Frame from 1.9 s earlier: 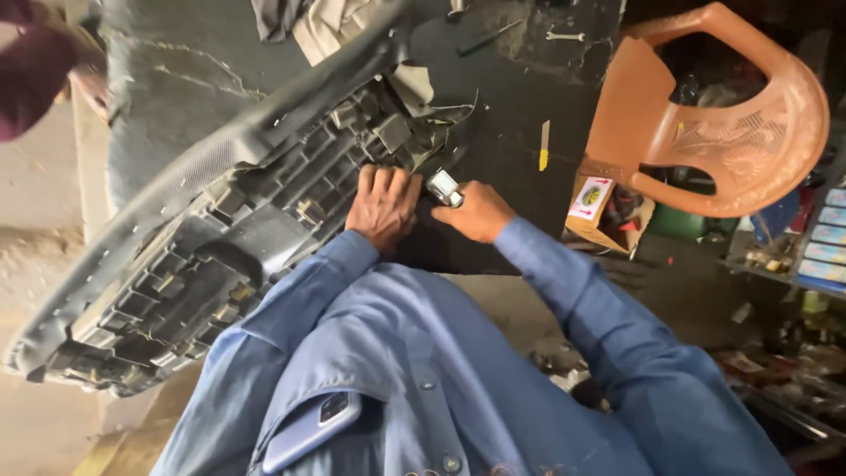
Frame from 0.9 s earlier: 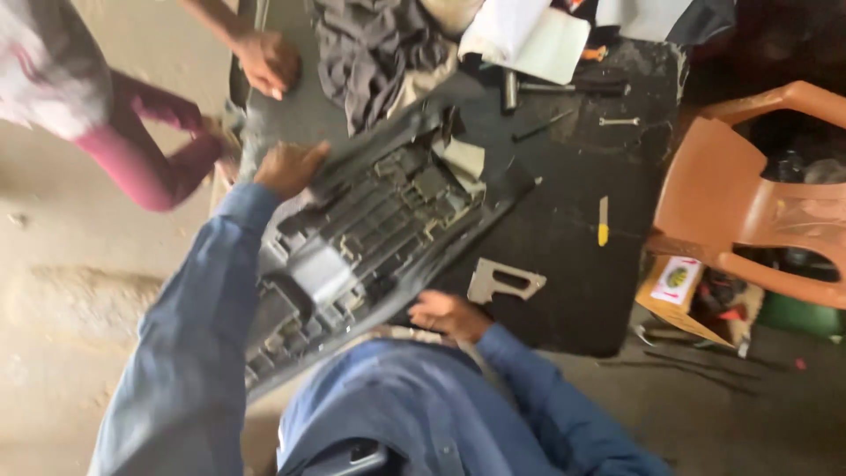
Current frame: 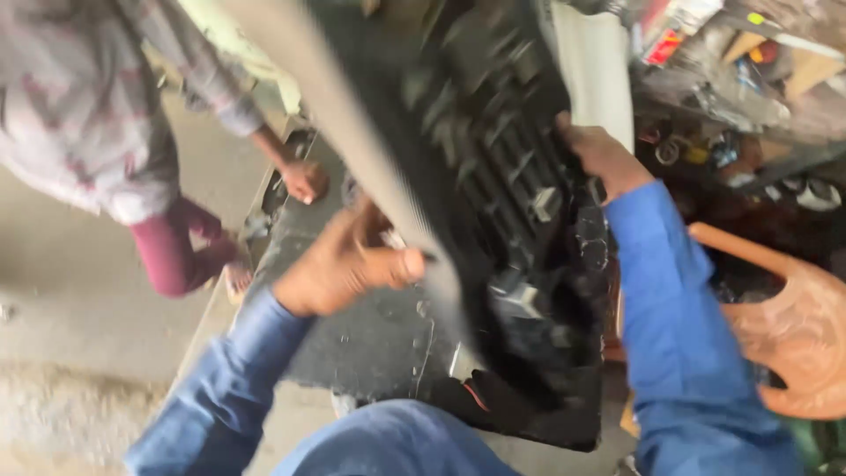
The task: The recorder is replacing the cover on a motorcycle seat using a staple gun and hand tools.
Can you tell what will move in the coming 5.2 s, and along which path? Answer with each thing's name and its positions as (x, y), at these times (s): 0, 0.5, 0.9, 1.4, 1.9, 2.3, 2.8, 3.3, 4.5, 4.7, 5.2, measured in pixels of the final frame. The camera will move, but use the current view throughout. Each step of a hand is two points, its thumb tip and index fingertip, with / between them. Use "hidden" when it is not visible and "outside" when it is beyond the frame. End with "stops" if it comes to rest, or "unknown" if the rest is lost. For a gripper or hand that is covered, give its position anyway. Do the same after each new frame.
motorcycle seat with black and football-print cover: (469, 172) (397, 293) (436, 279) (498, 261) (505, 224) (480, 280) (468, 243) (459, 237) (446, 302) (427, 287) (421, 244)
left hand: (415, 271)/(416, 183) (405, 342)/(408, 337) (394, 271)/(392, 219) (439, 224)/(417, 159) (411, 194)/(367, 197) (380, 241)/(340, 246) (372, 307)/(330, 250) (366, 260)/(338, 262) (340, 263)/(341, 263) (337, 267)/(348, 270) (341, 270)/(339, 273)
right hand: (560, 130)/(544, 142) (422, 227)/(435, 224) (473, 324)/(500, 284) (625, 321)/(652, 324) (611, 251)/(585, 247) (595, 275)/(580, 268) (395, 334)/(396, 284) (364, 276)/(367, 241) (376, 272)/(407, 269) (369, 281)/(396, 271) (388, 271)/(392, 261)

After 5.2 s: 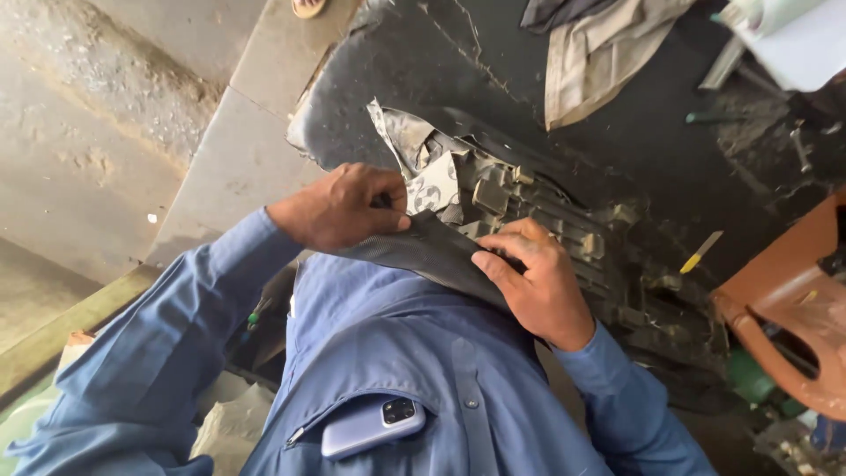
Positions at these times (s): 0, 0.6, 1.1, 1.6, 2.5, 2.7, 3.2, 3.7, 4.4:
motorcycle seat with black and football-print cover: (542, 245) (543, 235) (539, 233) (538, 234) (533, 233) (535, 234) (542, 239) (552, 246) (527, 286)
left hand: (404, 223)/(397, 215) (417, 230)/(414, 225) (415, 228)/(408, 226) (417, 226)/(414, 228) (417, 229)/(419, 224) (415, 231)/(417, 221) (415, 236)/(416, 220) (426, 209)/(412, 205) (416, 195)/(413, 197)
right hand: (474, 263)/(482, 240) (443, 245)/(445, 236) (438, 237)/(440, 240) (440, 238)/(444, 239) (435, 239)/(446, 236) (441, 236)/(449, 234) (445, 236)/(449, 219) (450, 212)/(450, 206) (426, 229)/(436, 227)

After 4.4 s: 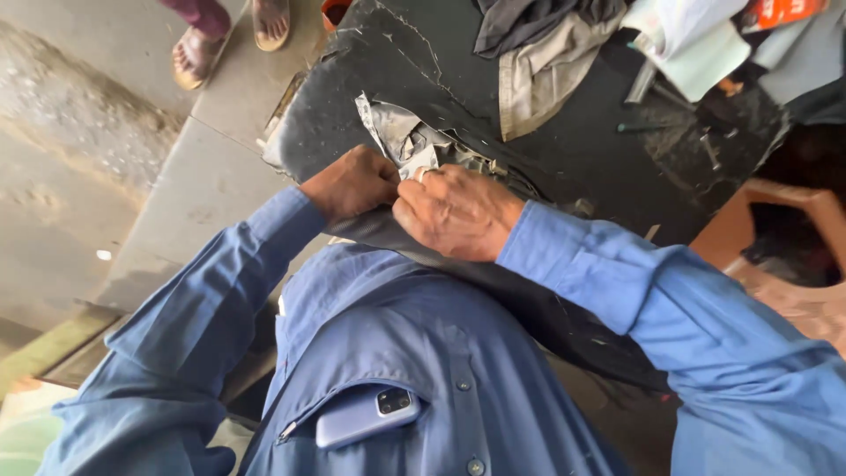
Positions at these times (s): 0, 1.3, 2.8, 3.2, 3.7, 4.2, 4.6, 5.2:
motorcycle seat with black and football-print cover: (509, 264) (440, 245) (449, 259) (437, 250) (448, 255) (435, 242) (453, 253) (489, 251)
left hand: (399, 191)/(395, 194) (400, 197)/(390, 197) (393, 189)/(395, 190) (396, 196)/(394, 192) (393, 195)/(391, 191) (395, 185)/(389, 177) (404, 208)/(403, 179) (435, 174)/(439, 152)
right hand: (416, 215)/(424, 212) (405, 211)/(415, 207) (393, 224)/(391, 215) (382, 216)/(392, 211) (387, 219)/(393, 217) (407, 207)/(417, 181) (429, 210)/(430, 164) (474, 188)/(497, 167)

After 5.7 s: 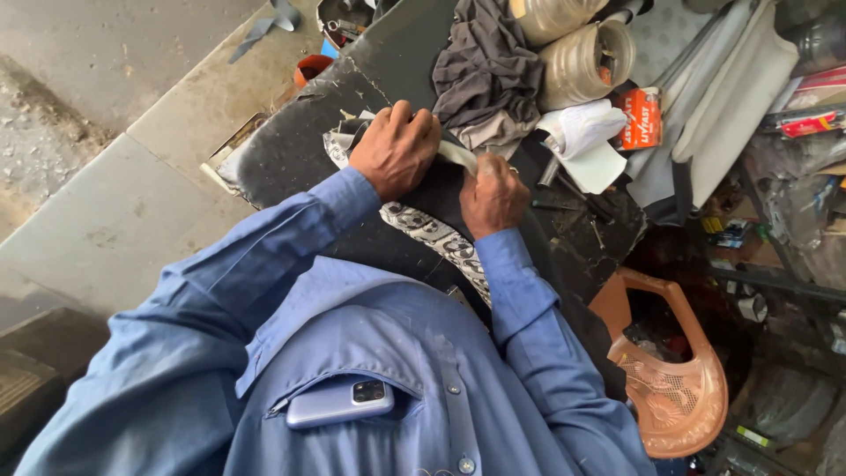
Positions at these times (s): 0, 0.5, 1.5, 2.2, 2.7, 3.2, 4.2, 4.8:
motorcycle seat with black and football-print cover: (449, 225) (442, 224) (467, 206) (419, 178) (447, 184) (481, 210) (526, 217) (528, 232)
metal staple gun: (461, 301) (461, 301) (461, 301) (461, 301) (461, 301) (461, 301) (461, 301) (492, 317)
left hand: (428, 151)/(431, 120) (432, 139)/(425, 131) (464, 230)/(476, 177) (459, 264)/(443, 216) (495, 201)/(480, 150) (480, 197)/(491, 138) (433, 269)/(452, 254) (439, 273)/(464, 261)
right hand: (471, 165)/(481, 164) (463, 153)/(479, 166) (448, 123)/(454, 141) (424, 102)/(408, 87) (435, 104)/(447, 126) (465, 144)/(471, 150) (503, 294)/(527, 286) (479, 329)/(476, 326)

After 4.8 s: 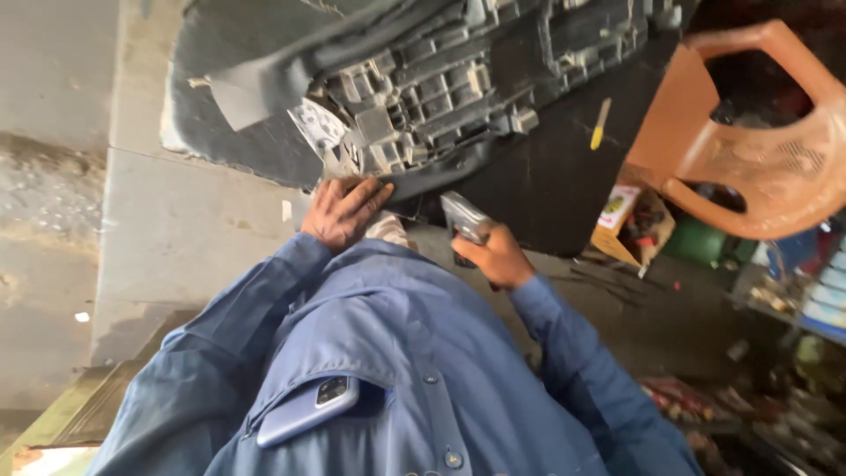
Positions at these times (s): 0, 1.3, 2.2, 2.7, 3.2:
motorcycle seat with black and football-print cover: (456, 93) (430, 81) (459, 66) (476, 71) (471, 75)
metal staple gun: (465, 221) (392, 197) (505, 199) (512, 197) (527, 183)
left hand: (372, 213)/(389, 188) (371, 215)/(381, 174) (436, 199)/(432, 160) (486, 163)/(462, 150) (474, 151)/(463, 156)
right hand: (457, 241)/(458, 233) (392, 223)/(412, 220) (495, 218)/(510, 212) (515, 218)/(515, 215) (526, 202)/(535, 194)

